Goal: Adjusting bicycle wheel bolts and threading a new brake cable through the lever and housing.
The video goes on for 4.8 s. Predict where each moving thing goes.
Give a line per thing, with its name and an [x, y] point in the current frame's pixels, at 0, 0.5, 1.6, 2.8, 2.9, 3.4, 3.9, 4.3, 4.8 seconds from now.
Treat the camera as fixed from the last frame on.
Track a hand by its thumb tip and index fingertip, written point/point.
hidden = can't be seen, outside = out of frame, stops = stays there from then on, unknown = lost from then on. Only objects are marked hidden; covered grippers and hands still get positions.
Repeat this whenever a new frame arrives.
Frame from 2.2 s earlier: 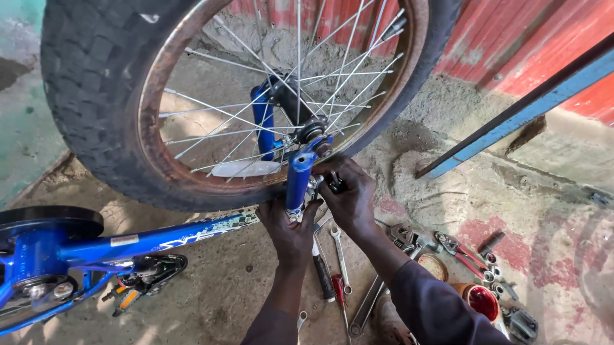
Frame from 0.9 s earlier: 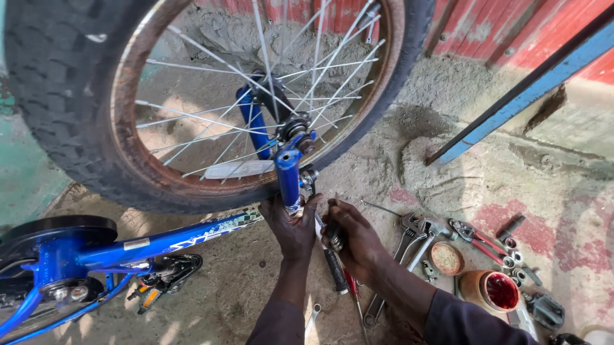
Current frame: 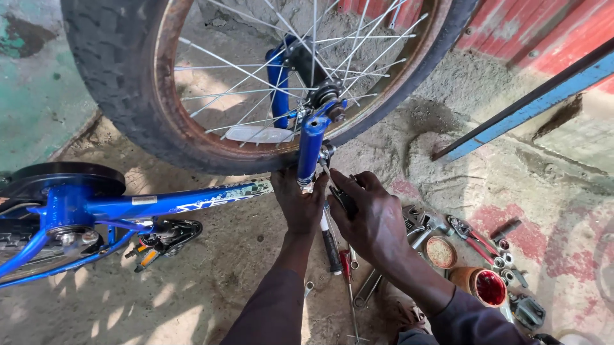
blue and white child's bicycle: [249, 190] [250, 190] [252, 190] [233, 199] [234, 197] [242, 196] [248, 195] stops
folding hex key multi-tool: [343, 199] [350, 212] [344, 214] [362, 212] [362, 211] [353, 213] [345, 214] [348, 212] [351, 211]
left hand: [336, 172]/[305, 163] [339, 178]/[308, 162] [305, 173]/[303, 162] [328, 182]/[308, 162] [328, 182]/[309, 162] [325, 184]/[310, 163] [338, 173]/[312, 170] [331, 177]/[318, 167] [315, 174]/[315, 167]
right hand: [332, 198]/[330, 174] [338, 192]/[328, 182] [332, 199]/[330, 197] [333, 196]/[324, 197] [332, 196]/[322, 196] [327, 195]/[315, 192] [318, 208]/[326, 198] [327, 204]/[327, 193] [333, 202]/[333, 194]

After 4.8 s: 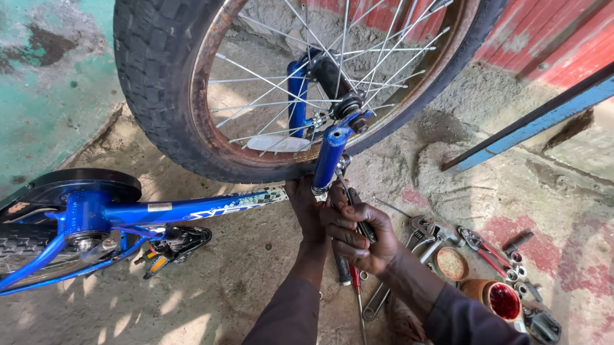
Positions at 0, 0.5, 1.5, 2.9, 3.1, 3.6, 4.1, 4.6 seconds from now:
blue and white child's bicycle: [261, 198] [262, 197] [243, 208] [216, 224] [218, 228] [245, 221] [263, 216] [245, 220]
folding hex key multi-tool: [363, 218] [345, 276] [386, 258] stops
left hand: [329, 181]/[329, 174] [353, 187]/[331, 174] [347, 184]/[324, 178] [297, 191]/[293, 196] [303, 230]/[290, 219] [345, 190]/[328, 178] [362, 126]/[347, 131] [369, 138]/[353, 150]
right hand: [348, 209]/[348, 202] [345, 293]/[348, 291] [349, 158]/[336, 158] [351, 182]/[365, 162] [344, 180]/[370, 155] [344, 161]/[358, 149] [388, 147]/[397, 161] [369, 241]/[370, 242]

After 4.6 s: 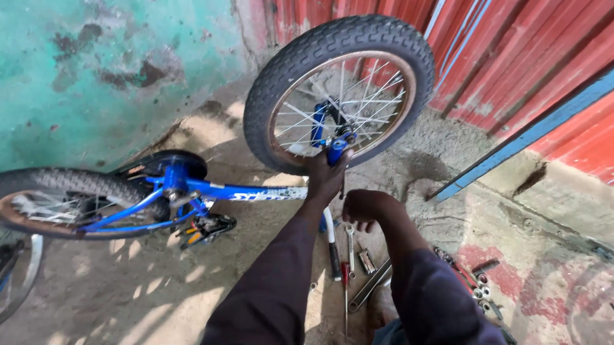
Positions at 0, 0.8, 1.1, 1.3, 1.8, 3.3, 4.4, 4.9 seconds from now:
blue and white child's bicycle: [273, 194] [211, 197] [199, 205] [202, 200] [207, 170] [287, 137] [271, 180] [280, 187]
left hand: [351, 152]/[343, 160] [231, 124]/[232, 141] [222, 128]/[226, 141] [214, 120]/[222, 135] [31, 112]/[40, 119] [274, 197]/[281, 191] [263, 261]/[256, 268] [295, 307]/[277, 292]
right hand: [347, 214]/[348, 219] [332, 221]/[330, 242] [314, 226]/[307, 249] [322, 231]/[318, 242] [366, 126]/[377, 133] [299, 23]/[330, 2] [290, 110]/[302, 75] [287, 110]/[309, 92]

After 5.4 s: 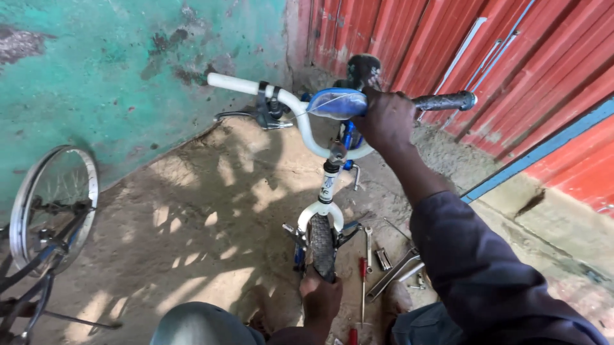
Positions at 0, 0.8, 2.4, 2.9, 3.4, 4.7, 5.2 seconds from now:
blue and white child's bicycle: [331, 177] [306, 172] [357, 163] [352, 162] [336, 154] [329, 152] [335, 146]
left hand: [337, 276]/[323, 269] [332, 262]/[323, 262] [362, 237]/[345, 234] [304, 210]/[300, 201] [309, 200]/[308, 203] [309, 158]/[299, 148] [337, 139]/[327, 127]
right hand: [360, 110]/[372, 101] [340, 99]/[350, 86] [343, 94]/[367, 86] [354, 95]/[383, 62] [388, 121]/[405, 110] [340, 192]/[353, 181] [354, 156]/[360, 164]

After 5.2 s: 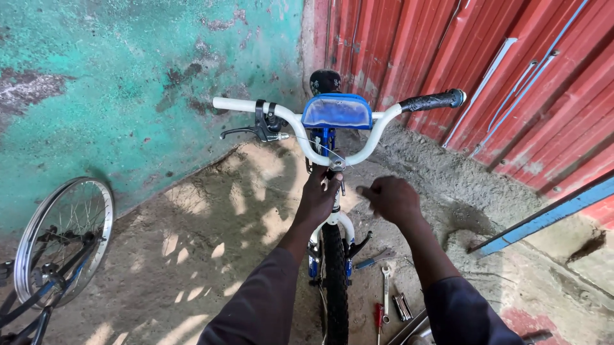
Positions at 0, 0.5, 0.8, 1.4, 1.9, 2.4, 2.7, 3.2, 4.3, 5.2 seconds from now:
blue and white child's bicycle: [331, 192] [336, 184] [338, 180] [335, 182] [335, 182] [335, 182] [335, 182] [335, 182] [335, 182] [297, 194]
thin steel brake cable: [326, 149] [332, 146] [343, 143] [367, 157] [375, 156] [374, 164] [408, 160] [419, 163] [404, 171] [379, 167]
left hand: [343, 176]/[334, 162] [328, 160]/[334, 165] [327, 164]/[323, 171] [365, 172]/[361, 157] [351, 157]/[348, 161] [392, 175]/[394, 179] [388, 166]/[392, 167] [400, 166]/[404, 170] [396, 173]/[399, 175] [397, 165]/[399, 167]
right hand: [363, 193]/[370, 202] [347, 187]/[349, 177] [366, 164]/[365, 158] [377, 168]/[375, 173] [423, 170]/[424, 173] [416, 177]/[420, 182] [433, 170]/[432, 172] [435, 169]/[439, 177] [418, 178]/[419, 185] [365, 214]/[365, 199]

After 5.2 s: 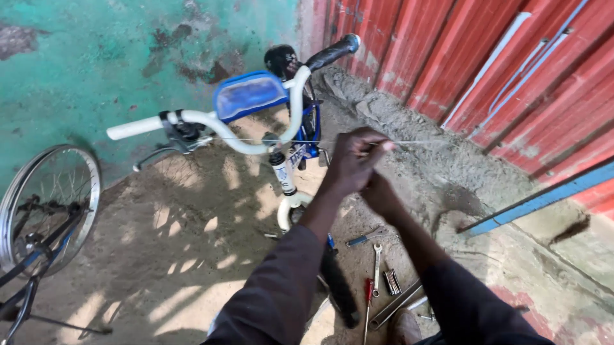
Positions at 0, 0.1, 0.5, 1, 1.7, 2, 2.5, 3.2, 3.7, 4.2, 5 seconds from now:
blue and white child's bicycle: [286, 172] [287, 171] [276, 166] [309, 209] [330, 199] stops
thin steel brake cable: [369, 144] [384, 150] [375, 102] [288, 120] [301, 185] [305, 205] [310, 232] stops
bunch of adjustable wrenches and claw hammer: [403, 302] [403, 302] [403, 302] [403, 302] [403, 302] [403, 302] [403, 302] [461, 271] [468, 269] [586, 300] outside
small curved metal brake tube: hidden hidden hidden hidden [370, 342] [370, 342] [370, 342] [370, 342] [370, 342] [478, 338] outside
left hand: [390, 143]/[392, 145] [412, 151]/[416, 152] [372, 101]/[377, 95] [280, 122]/[281, 119] [343, 196]/[341, 166] [355, 276]/[356, 265] [416, 296]/[412, 294] [397, 311]/[391, 303] [416, 310]/[409, 303] [516, 341]/[514, 328] outside
right hand: [356, 194]/[358, 178] [329, 207]/[335, 189] [283, 201]/[296, 184] [318, 234]/[320, 215] [423, 226]/[413, 224] [424, 241]/[420, 238] [452, 292]/[475, 288] [405, 294]/[423, 306] [419, 281]/[419, 287] [535, 321]/[536, 322] outside/[537, 338]

